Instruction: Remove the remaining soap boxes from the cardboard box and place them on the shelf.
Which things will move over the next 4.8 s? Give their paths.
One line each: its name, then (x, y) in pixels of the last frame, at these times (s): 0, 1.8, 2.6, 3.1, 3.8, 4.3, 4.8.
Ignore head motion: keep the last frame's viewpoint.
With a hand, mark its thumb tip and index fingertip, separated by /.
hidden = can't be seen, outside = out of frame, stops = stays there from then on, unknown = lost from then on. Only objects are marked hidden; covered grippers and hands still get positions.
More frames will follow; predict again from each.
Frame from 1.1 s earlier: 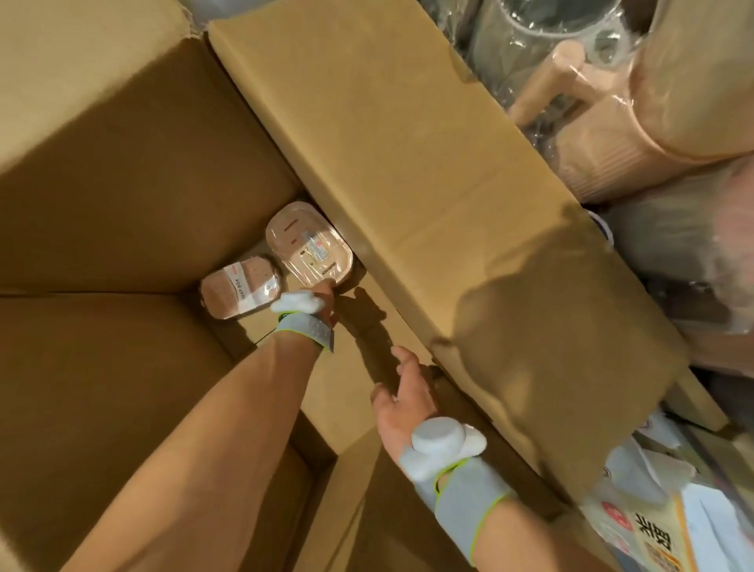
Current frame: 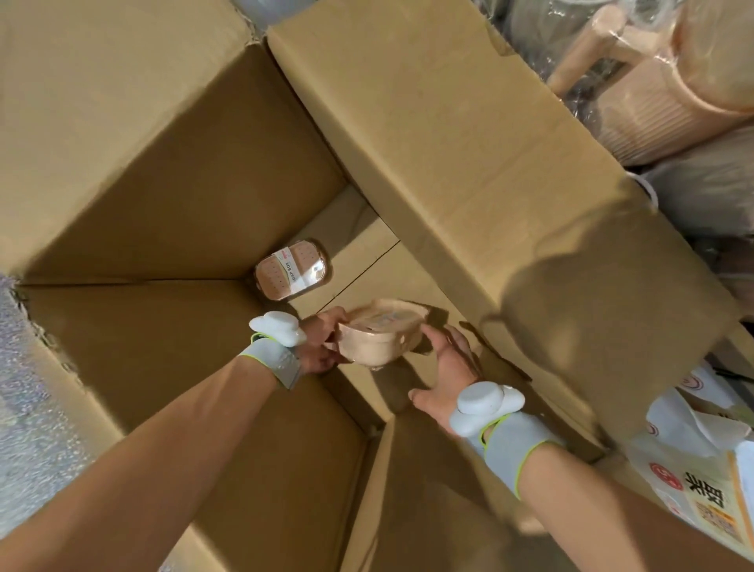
large pale pink lidded soap box: (379, 331) (398, 342) (408, 343) (435, 378) hidden hidden hidden
flat peach soap box with white label band: (291, 270) (292, 267) (322, 348) (324, 371) hidden hidden hidden
left hand: (350, 321)/(349, 332) (314, 284)/(299, 260) (317, 363)/(319, 325) (309, 397)/(320, 346) unknown
right hand: (408, 386)/(420, 317) (399, 369)/(424, 340) (406, 372)/(437, 348) (449, 442)/(487, 398) unknown

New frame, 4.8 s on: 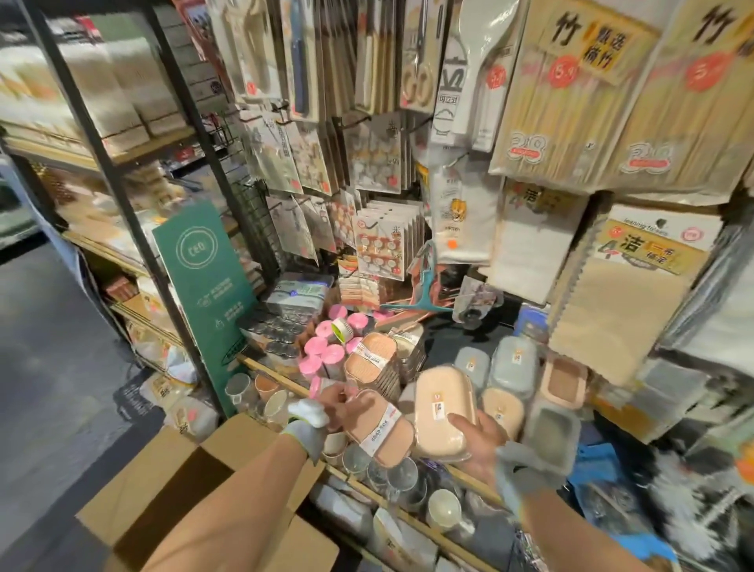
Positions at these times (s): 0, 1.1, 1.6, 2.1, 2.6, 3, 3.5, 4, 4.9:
large pale pink lidded soap box: (444, 412) (499, 412) (494, 408) (496, 410) (495, 408) (499, 411) (504, 399) stops
flat peach soap box with white label band: (378, 427) (427, 405) (444, 405) (451, 399) (447, 396) (444, 397) (418, 375) (385, 374) (370, 352)
left hand: (374, 400)/(359, 400) (415, 384)/(409, 392) (437, 389)/(424, 391) (439, 385)/(429, 380) (432, 385)/(425, 384) (426, 383)/(421, 385) (395, 365)/(387, 362) (363, 371)/(357, 365) (359, 376)/(345, 367)
right hand: (446, 414)/(462, 417) (504, 401)/(523, 411) (499, 405)/(519, 414) (508, 409)/(530, 418) (513, 413)/(529, 410) (507, 420)/(528, 408) (474, 392)/(482, 381) (416, 379)/(420, 375) (388, 342)/(392, 335)

